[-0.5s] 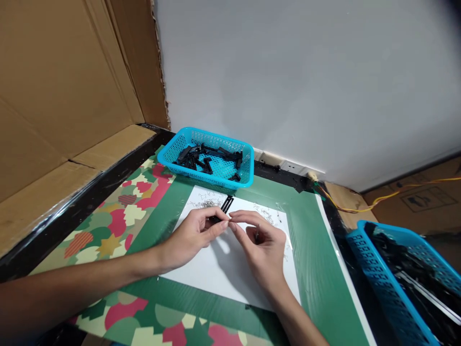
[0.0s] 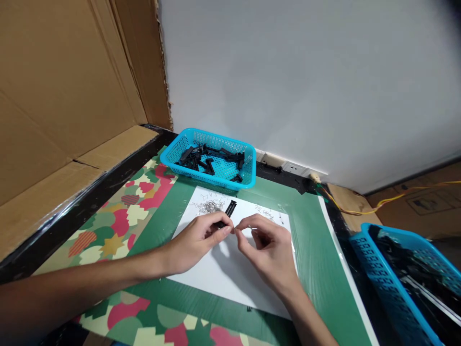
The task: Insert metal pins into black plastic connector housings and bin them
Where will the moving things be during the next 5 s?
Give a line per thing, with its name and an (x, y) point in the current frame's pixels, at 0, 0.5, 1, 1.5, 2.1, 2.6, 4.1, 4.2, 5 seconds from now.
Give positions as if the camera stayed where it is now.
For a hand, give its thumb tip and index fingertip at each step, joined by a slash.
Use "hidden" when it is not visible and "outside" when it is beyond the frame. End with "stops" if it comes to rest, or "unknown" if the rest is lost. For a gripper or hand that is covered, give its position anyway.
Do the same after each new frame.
black plastic connector housing: (227, 213) (233, 237) (233, 236) (232, 237) (232, 235) (231, 236) (234, 225) stops
thin metal insertion tool: (259, 229) (261, 224) (255, 225) (255, 225) (253, 227) (258, 221) (251, 217) (251, 216) (261, 218)
left hand: (234, 226)/(234, 233) (237, 243)/(227, 239) (237, 241)/(227, 239) (236, 243)/(227, 240) (235, 240)/(226, 238) (235, 239)/(226, 237) (233, 231)/(222, 232) (233, 231)/(222, 233) (230, 229)/(223, 232)
right hand: (237, 230)/(237, 234) (250, 230)/(248, 235) (245, 232)/(248, 241) (244, 232)/(245, 241) (246, 232)/(245, 241) (249, 220)/(247, 235) (243, 215)/(247, 231) (243, 215)/(247, 231) (247, 214)/(247, 221)

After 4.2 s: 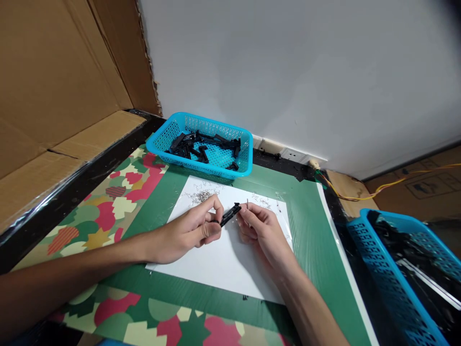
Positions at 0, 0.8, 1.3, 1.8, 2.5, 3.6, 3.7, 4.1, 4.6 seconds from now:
thin metal insertion tool: (247, 206) (258, 207) (259, 208) (254, 214) (246, 221) (247, 220) (248, 220) (247, 223) hidden
left hand: (226, 222)/(215, 224) (224, 220)/(217, 223) (226, 219)/(219, 223) (229, 223)/(225, 231) (228, 223)/(226, 231) (222, 228)/(216, 230) (222, 228)/(216, 230) (221, 227)/(215, 229) (222, 234)/(219, 232)
right hand: (238, 205)/(243, 221) (242, 203)/(243, 211) (241, 205)/(240, 208) (230, 225)/(232, 207) (228, 224)/(228, 231) (238, 217)/(236, 230) (237, 217)/(237, 232) (238, 217)/(238, 236) (248, 210)/(240, 212)

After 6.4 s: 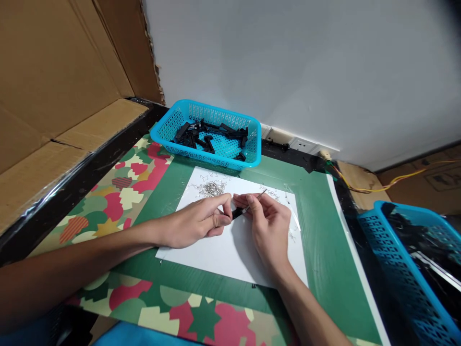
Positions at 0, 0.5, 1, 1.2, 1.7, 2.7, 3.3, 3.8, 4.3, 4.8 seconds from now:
black plastic connector housing: (236, 213) (237, 203) (232, 193) (232, 193) (234, 194) (224, 186) (223, 185) (224, 186) (224, 186) (227, 189)
thin metal insertion tool: (261, 195) (311, 183) (264, 210) (259, 208) (252, 208) (239, 222) (235, 220) (236, 218) (244, 219) (255, 220)
left hand: (238, 216)/(226, 220) (234, 204)/(226, 211) (236, 206)/(234, 200) (237, 208)/(234, 214) (241, 213)/(238, 219) (230, 197)/(225, 208) (231, 196)/(226, 207) (231, 197)/(225, 208) (231, 198)/(227, 209) (236, 206)/(233, 213)
right hand: (247, 195)/(239, 198) (302, 181)/(287, 182) (262, 211)/(259, 212) (264, 209)/(259, 214) (240, 206)/(241, 215) (232, 225)/(229, 227) (250, 219)/(238, 223) (239, 218)/(232, 223) (247, 221)/(239, 224) (249, 213)/(248, 220)

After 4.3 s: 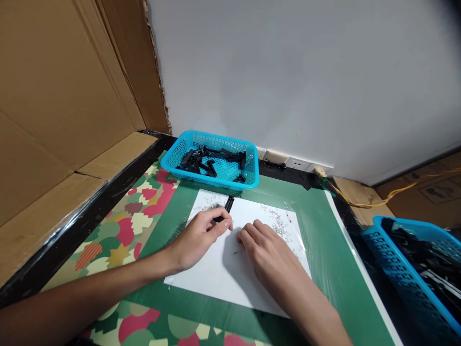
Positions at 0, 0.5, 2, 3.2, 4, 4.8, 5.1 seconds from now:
black plastic connector housing: (227, 209) (230, 211) (233, 213) (240, 227) (240, 230) (244, 230) (237, 234)
thin metal insertion tool: (248, 240) (257, 241) (259, 254) (263, 283) (259, 269) (258, 255) hidden
left hand: (234, 220)/(231, 230) (239, 228)/(236, 235) (239, 235)/(239, 239) (235, 244)/(242, 222) (232, 232)/(229, 224) (237, 236)/(236, 227) (234, 238)/(233, 236)
right hand: (251, 242)/(243, 246) (251, 234)/(251, 241) (244, 238)/(242, 242) (245, 245)/(239, 253) (247, 241)/(239, 232) (252, 235)/(242, 234) (248, 243)/(237, 231)

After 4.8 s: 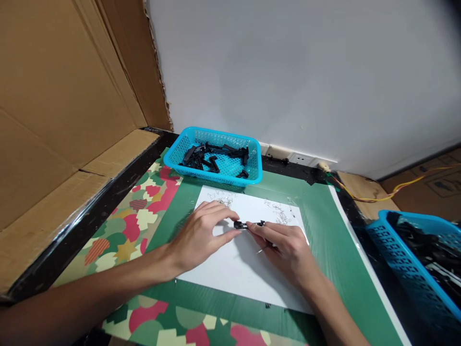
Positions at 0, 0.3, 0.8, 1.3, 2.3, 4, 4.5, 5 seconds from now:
black plastic connector housing: (249, 225) (241, 229) (241, 232) (239, 232) (240, 230) hidden hidden hidden
black plastic connector housing: hidden hidden hidden hidden hidden hidden (220, 146) (230, 196)
thin metal insertion tool: (262, 249) hidden hidden hidden hidden (332, 262) (247, 210) (241, 216)
left hand: (242, 231)/(240, 222) (238, 232)/(237, 231) (237, 235)/(236, 237) (235, 235)/(234, 239) (235, 231)/(237, 234) (219, 163)/(218, 156) (227, 150)/(228, 144) (232, 183)/(221, 185)
right hand: (257, 229)/(247, 229) (252, 237)/(241, 226) (254, 218)/(254, 223) (242, 221)/(245, 229) (252, 218)/(249, 225) (340, 271)/(330, 267) (244, 218)/(240, 217) (240, 222)/(236, 222)

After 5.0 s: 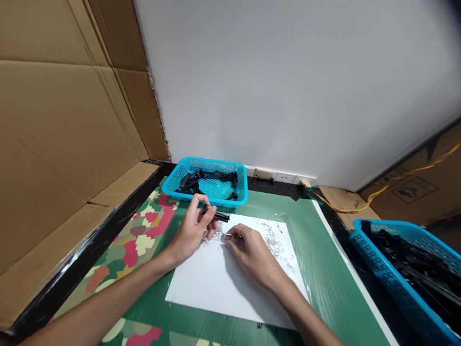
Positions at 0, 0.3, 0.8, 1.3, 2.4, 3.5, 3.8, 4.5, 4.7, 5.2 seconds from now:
black plastic connector housing: (217, 216) (208, 215) (224, 225) (224, 227) (236, 245) stops
thin metal insertion tool: (230, 235) (223, 240) (247, 229) (239, 232) (252, 238) (249, 243) stops
left hand: (217, 205)/(210, 207) (213, 206)/(204, 212) (227, 227)/(227, 210) (231, 233)/(231, 236) (240, 247)/(232, 257) (240, 245)/(230, 257) (239, 245)/(229, 256) (236, 242)/(227, 253) stops
right hand: (231, 240)/(226, 241) (225, 243)/(219, 248) (239, 228)/(240, 236) (231, 232)/(237, 243) (249, 240)/(246, 248) (251, 245)/(243, 249) stops

